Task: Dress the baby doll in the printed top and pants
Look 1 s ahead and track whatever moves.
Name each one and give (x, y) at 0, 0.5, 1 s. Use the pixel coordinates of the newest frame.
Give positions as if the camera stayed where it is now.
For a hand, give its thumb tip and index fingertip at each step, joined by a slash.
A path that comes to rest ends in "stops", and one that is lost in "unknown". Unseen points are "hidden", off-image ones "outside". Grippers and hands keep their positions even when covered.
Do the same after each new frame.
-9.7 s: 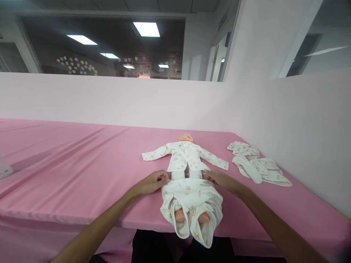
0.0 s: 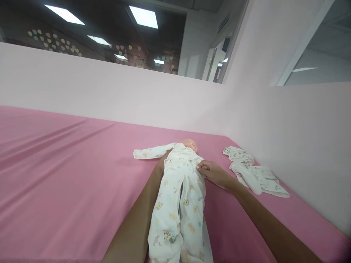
right hand: (198, 166)/(200, 171) (201, 168)/(200, 169) (201, 174)/(200, 172)

